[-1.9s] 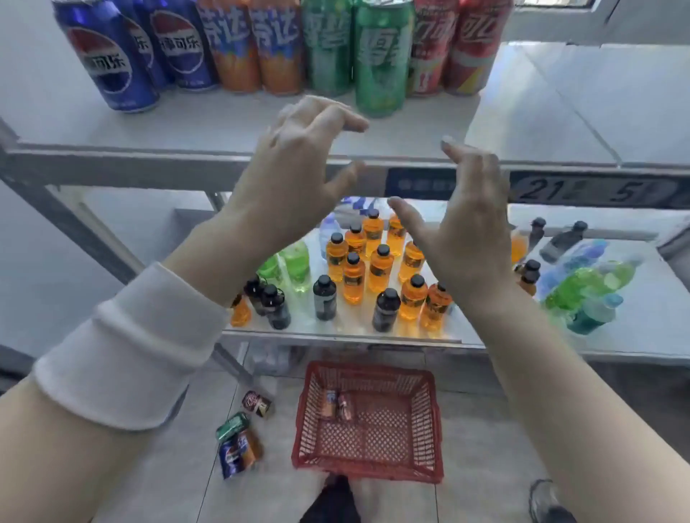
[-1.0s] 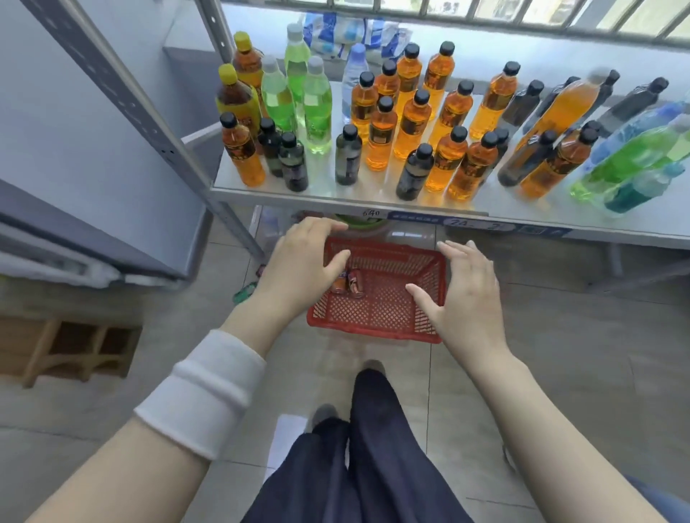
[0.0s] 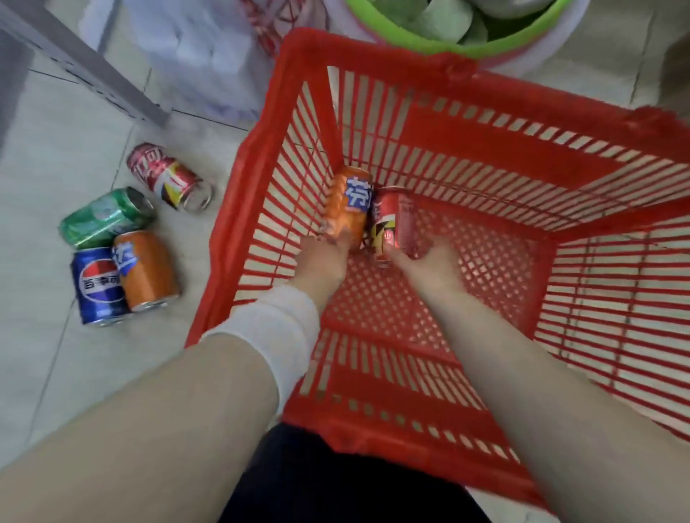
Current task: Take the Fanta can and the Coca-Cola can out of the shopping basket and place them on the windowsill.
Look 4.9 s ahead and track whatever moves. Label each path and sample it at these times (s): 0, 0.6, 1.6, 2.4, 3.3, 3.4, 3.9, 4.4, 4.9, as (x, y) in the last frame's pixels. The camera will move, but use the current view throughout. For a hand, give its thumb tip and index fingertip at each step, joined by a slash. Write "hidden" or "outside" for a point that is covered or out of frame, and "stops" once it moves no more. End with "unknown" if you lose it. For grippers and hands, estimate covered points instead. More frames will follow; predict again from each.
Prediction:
orange Fanta can: (348, 205) (364, 209) hidden hidden hidden hidden hidden hidden hidden
red Coca-Cola can: (392, 223) (409, 224) hidden hidden hidden hidden hidden hidden hidden
left hand: (346, 226)/(321, 244) (386, 223)/(341, 209) unknown
right hand: (387, 243)/(425, 235) (384, 229)/(417, 227) unknown

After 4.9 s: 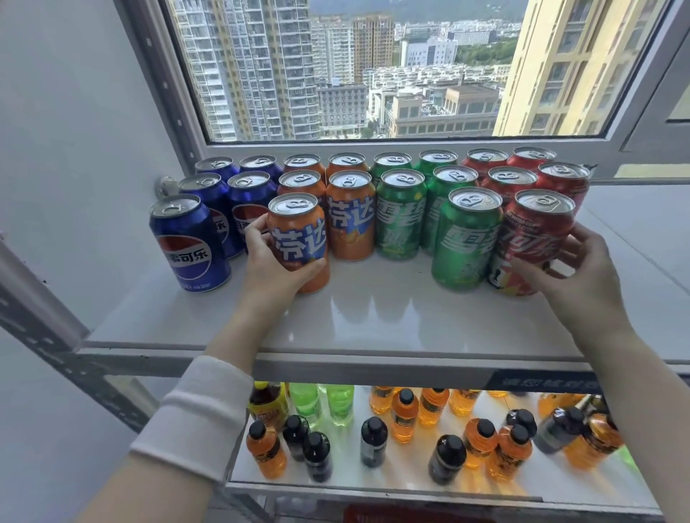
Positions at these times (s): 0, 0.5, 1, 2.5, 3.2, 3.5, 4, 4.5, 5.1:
left hand: (323, 261)/(275, 215) (319, 261)/(274, 213) (321, 263)/(274, 214) (320, 263)/(272, 218) (321, 267)/(267, 215) (304, 283)/(242, 228) (252, 448)/(216, 376) outside outside
right hand: (509, 259)/(556, 218) (512, 258)/(550, 220) (504, 256)/(552, 220) (499, 256)/(555, 220) (500, 259)/(561, 218) (507, 272)/(595, 241) (411, 462)/(494, 400) outside outside

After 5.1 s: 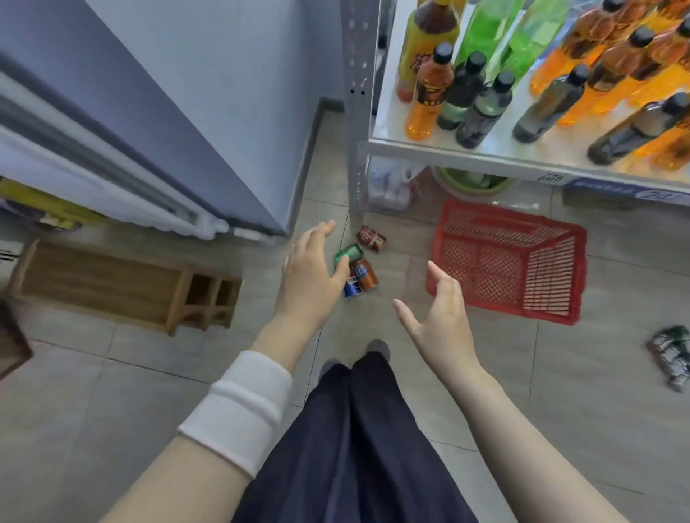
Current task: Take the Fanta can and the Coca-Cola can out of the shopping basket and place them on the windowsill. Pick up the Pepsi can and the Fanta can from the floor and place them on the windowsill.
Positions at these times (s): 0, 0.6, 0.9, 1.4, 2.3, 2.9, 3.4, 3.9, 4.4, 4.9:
blue Pepsi can: (350, 285) (350, 285) (349, 283) (354, 287) (435, 166) hidden hidden hidden hidden hidden
orange Fanta can: (365, 275) (365, 275) (365, 274) (371, 279) (516, 175) hidden hidden hidden hidden hidden
left hand: (346, 252)/(331, 215) (344, 285)/(337, 284) (354, 278)/(337, 278) (357, 284)/(351, 278) (465, 174)/(444, 143) unknown
right hand: (393, 302)/(429, 261) (370, 283)/(383, 277) (357, 276)/(370, 274) (368, 281)/(373, 275) (502, 176)/(513, 161) unknown

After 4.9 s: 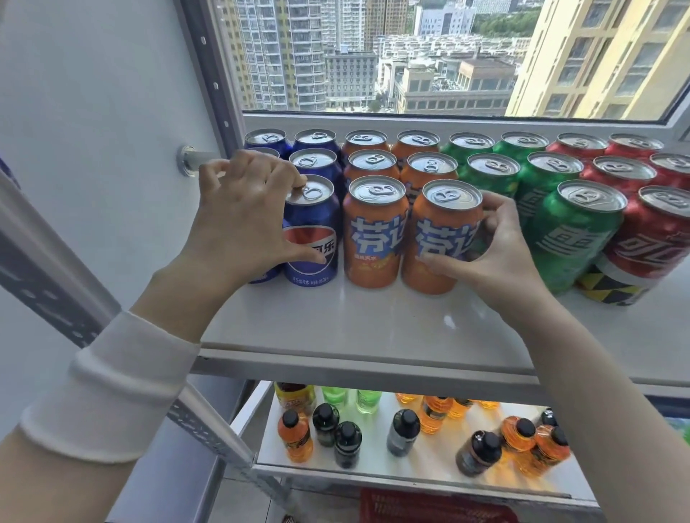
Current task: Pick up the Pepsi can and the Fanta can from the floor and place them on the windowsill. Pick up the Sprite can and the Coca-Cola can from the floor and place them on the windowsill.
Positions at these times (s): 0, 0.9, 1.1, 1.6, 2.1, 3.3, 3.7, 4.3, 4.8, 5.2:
left hand: (325, 256)/(295, 184) (393, 242)/(403, 175) (391, 242)/(402, 178) (398, 239)/(403, 172) (396, 342)/(388, 259) outside outside outside outside outside
right hand: (420, 257)/(464, 196) (422, 257)/(460, 200) (419, 259)/(458, 202) (417, 260)/(477, 196) (444, 367)/(511, 295) outside outside outside/(301, 512) outside outside

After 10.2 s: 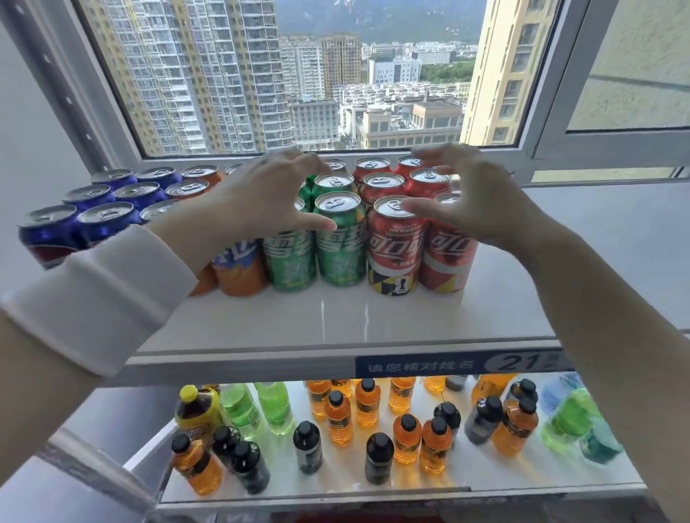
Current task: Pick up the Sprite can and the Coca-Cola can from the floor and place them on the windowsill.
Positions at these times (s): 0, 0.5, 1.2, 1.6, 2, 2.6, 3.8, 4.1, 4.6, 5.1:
orange Fanta can: (194, 259) (194, 259) (194, 259) (194, 259) (179, 248) (176, 259) (185, 261) stops
blue Pepsi can: (114, 237) (114, 237) (114, 237) (114, 237) (114, 237) (114, 237) (116, 258) stops
orange Fanta can: (239, 251) (239, 251) (239, 251) (239, 251) (234, 248) (229, 257) (232, 263) stops
green Sprite can: (289, 245) (279, 243) (281, 254) (285, 263) stops
left hand: (338, 228)/(330, 169) (302, 243)/(299, 188) (300, 257)/(296, 193) (186, 245)/(194, 189) (185, 246)/(186, 194) (183, 256)/(184, 201) (60, 233)/(66, 197) (60, 236)/(66, 200) (62, 188)/(64, 168) (99, 199)/(98, 177)
right hand: (398, 203)/(412, 146) (319, 237)/(319, 183) (314, 252)/(317, 184) (209, 231)/(228, 180) (200, 238)/(218, 201) (192, 250)/(213, 205) (69, 238)/(92, 204) (66, 243)/(93, 204) (79, 195)/(111, 169) (111, 207)/(129, 176)

